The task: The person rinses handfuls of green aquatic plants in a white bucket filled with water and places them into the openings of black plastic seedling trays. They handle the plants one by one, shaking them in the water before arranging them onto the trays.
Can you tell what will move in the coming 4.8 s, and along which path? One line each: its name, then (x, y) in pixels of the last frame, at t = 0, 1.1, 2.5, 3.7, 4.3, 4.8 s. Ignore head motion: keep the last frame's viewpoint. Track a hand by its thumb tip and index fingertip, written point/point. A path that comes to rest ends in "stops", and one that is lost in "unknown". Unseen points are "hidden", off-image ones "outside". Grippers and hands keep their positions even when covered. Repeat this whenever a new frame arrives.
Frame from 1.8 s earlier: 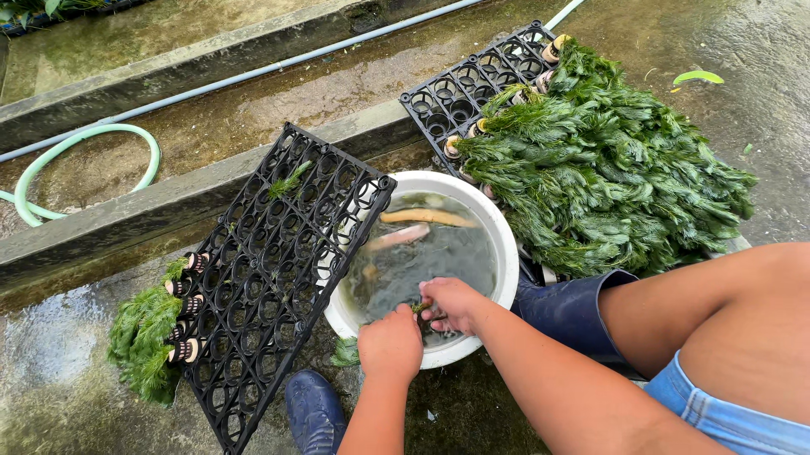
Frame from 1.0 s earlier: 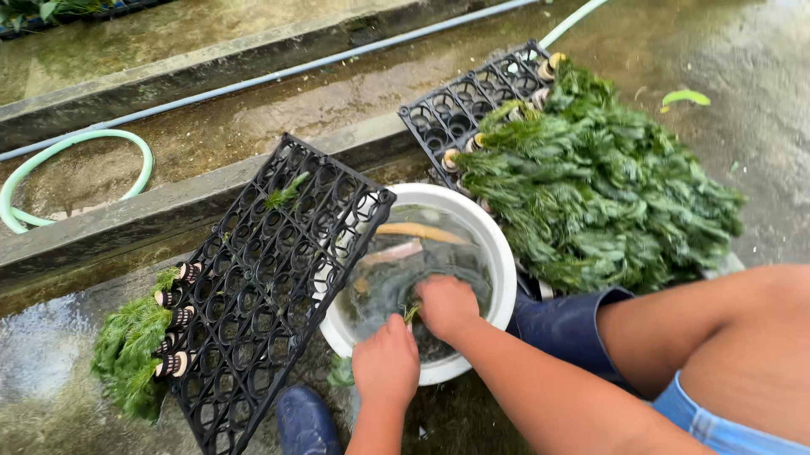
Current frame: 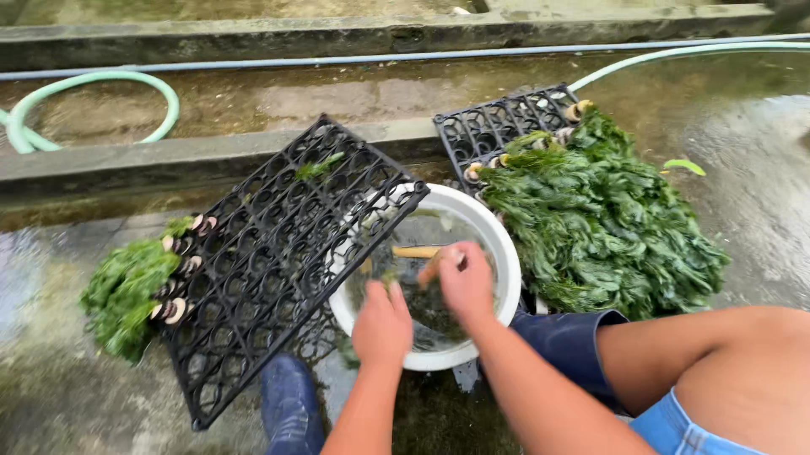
bunch of green aquatic plants: (349, 351) (372, 368) (388, 311) (377, 367) (373, 371) (371, 371)
pale pink foam strip: (432, 267) (427, 298) (401, 316) (385, 296) (404, 299) (392, 298)
left hand: (393, 286)/(377, 287) (389, 311)/(384, 314) (402, 318)/(397, 319) (385, 308)/(379, 309) (394, 314)/(395, 314) (383, 300)/(378, 311)
right hand: (440, 258)/(441, 254) (418, 289)/(417, 295) (404, 302)/(407, 299) (401, 319)/(400, 320) (411, 284)/(409, 290) (399, 295)/(394, 301)

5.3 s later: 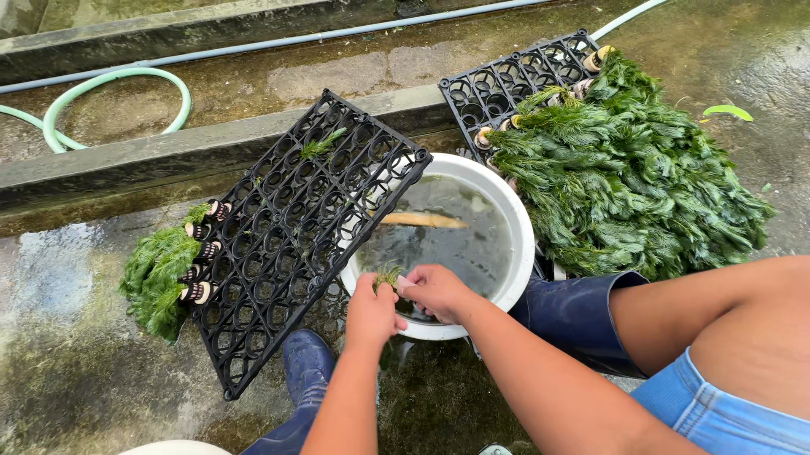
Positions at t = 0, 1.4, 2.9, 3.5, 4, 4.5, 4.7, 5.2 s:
bunch of green aquatic plants: (386, 281) (389, 337) (433, 267) (417, 280) (414, 286) (419, 278) (407, 280) (412, 276)
pale pink foam strip: (405, 286) (439, 300) (431, 235) (448, 271) (432, 264) (423, 254) (415, 256) (407, 245)
left hand: (387, 286)/(388, 283) (404, 286)/(402, 285) (387, 263)/(390, 255) (410, 260)/(413, 248) (404, 256)/(399, 254) (405, 237)/(409, 227) (394, 252)/(399, 245) (402, 261)/(402, 248)
right hand: (403, 294)/(407, 292) (405, 283)/(413, 283) (434, 236)/(434, 238) (416, 266)/(413, 249) (407, 244)/(418, 253) (409, 244)/(404, 241) (402, 249)/(415, 249) (410, 250)/(418, 256)

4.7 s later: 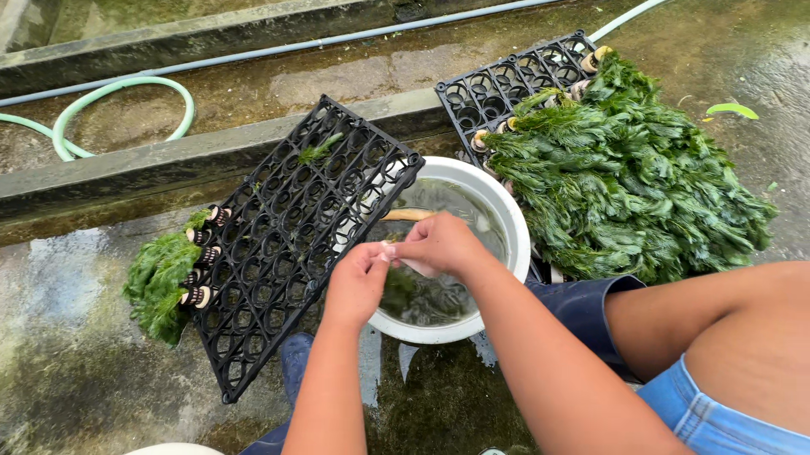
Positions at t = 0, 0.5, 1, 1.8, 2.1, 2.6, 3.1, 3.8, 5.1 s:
bunch of green aquatic plants: (400, 284) (404, 280) (393, 283) (404, 277) (392, 272) (398, 288) (390, 302) (379, 303) (393, 302)
pale pink foam strip: (408, 260) (400, 249) (393, 257) (396, 244) (374, 236) (388, 244) (379, 257) (368, 250) (391, 254)
orange foam strip: (410, 215) (410, 215) (410, 215) (410, 215) (410, 215) (413, 202) (404, 235) hidden (425, 306)
left hand: (387, 257)/(392, 249) (394, 265)/(395, 253) (388, 258)/(394, 250) (399, 252)/(382, 232) (380, 240)/(379, 237) (394, 247)/(397, 249) (386, 262)/(386, 261) (375, 257)/(376, 252) (391, 261)/(382, 252)
right hand: (394, 253)/(408, 253) (403, 254)/(411, 261) (396, 263)/(409, 264) (401, 244)/(398, 244) (404, 207)/(406, 201) (435, 235)/(436, 222) (434, 271)/(441, 284) (421, 264)/(423, 254) (393, 258)/(390, 254)

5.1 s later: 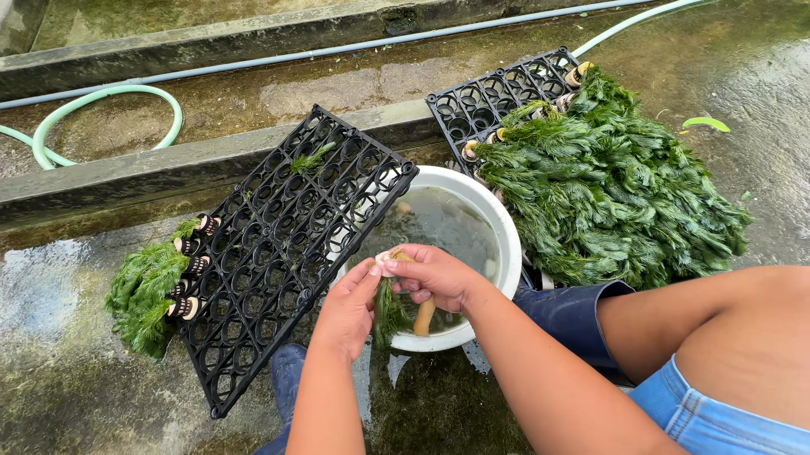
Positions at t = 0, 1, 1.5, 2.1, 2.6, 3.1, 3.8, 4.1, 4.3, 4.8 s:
bunch of green aquatic plants: (387, 310) (384, 302) (408, 312) (402, 299) (388, 299) (380, 297) (390, 295) (402, 274) (397, 279) (387, 290)
pale pink foam strip: (385, 262) (394, 254) (394, 275) (396, 263) (381, 266) (378, 263) (384, 258) hidden hidden hidden
orange foam strip: (424, 311) (436, 304) (442, 287) (442, 290) (432, 298) (392, 265) (387, 256) (397, 242) (390, 246) (383, 256)
left hand: (385, 268)/(376, 260) (375, 271)/(389, 255) (388, 293)/(388, 299) (396, 257)/(394, 250) (380, 269)/(362, 246) (383, 265)/(362, 247) (399, 264)/(367, 232) (385, 245)/(357, 216) (389, 252)/(356, 219) (382, 265)/(355, 224)
right hand: (386, 266)/(383, 262) (393, 261)/(395, 264) (404, 273)/(397, 281) (401, 269)/(396, 274) (395, 272)/(392, 264) (427, 241)/(442, 217) (388, 259)/(393, 276) (403, 243)/(408, 253) (393, 248)/(393, 257) (398, 259)/(402, 261)

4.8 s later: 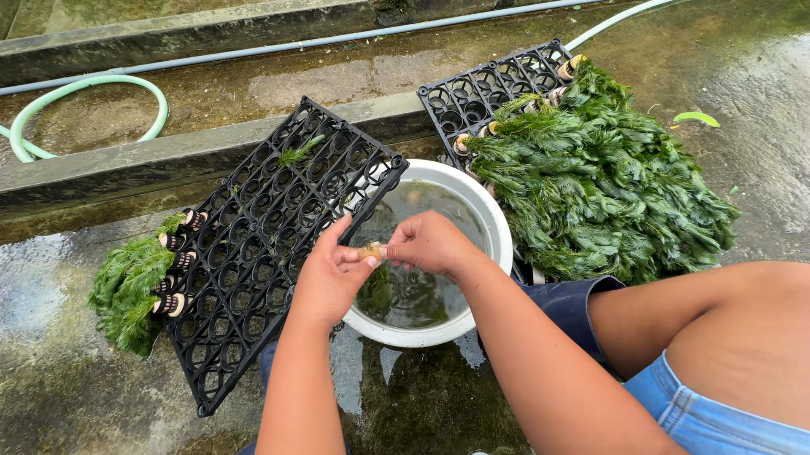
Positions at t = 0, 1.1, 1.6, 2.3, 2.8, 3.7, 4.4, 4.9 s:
bunch of green aquatic plants: (377, 288) (371, 291) (371, 281) (387, 262) (389, 258) (414, 223) (414, 251) (398, 251)
orange foam strip: (371, 254) (366, 253) (363, 245) (385, 234) (386, 227) (418, 193) (408, 220) (374, 208)
left hand: (371, 262)/(344, 220) (361, 256)/(343, 222) (369, 253)/(341, 218) (354, 245)/(340, 212) (412, 279)/(364, 229) (420, 317)/(389, 273) (405, 233)/(398, 217) (371, 216)/(369, 221)
right hand: (388, 256)/(392, 259) (376, 255)/(375, 217) (378, 244)/(387, 254) (390, 240)/(386, 238) (390, 230)/(387, 225) (421, 199)/(421, 195) (412, 234)/(408, 216) (380, 217)/(375, 203)

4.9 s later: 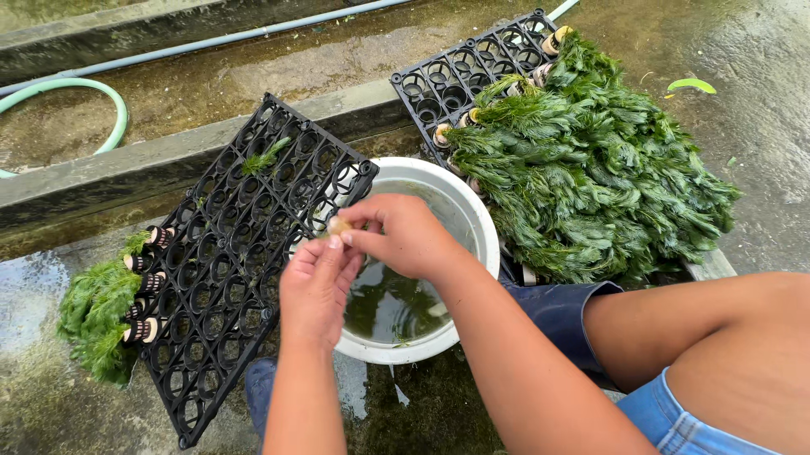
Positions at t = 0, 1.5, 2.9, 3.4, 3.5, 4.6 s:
bunch of green aquatic plants: (370, 273) (394, 212) (409, 210) (406, 208) (403, 209) (397, 211)
orange foam strip: (339, 227) (401, 215) (415, 214) (413, 209) (411, 211) (404, 213)
left hand: (336, 237)/(336, 241) (436, 269)/(425, 256) (446, 304)/(420, 295) (418, 307)/(404, 293) (412, 302)/(399, 292) (373, 284)/(374, 264)
right hand: (346, 238)/(340, 222) (408, 219)/(408, 228) (420, 219)/(422, 228) (417, 216)/(420, 224) (414, 217)/(420, 224) (410, 217)/(415, 221)

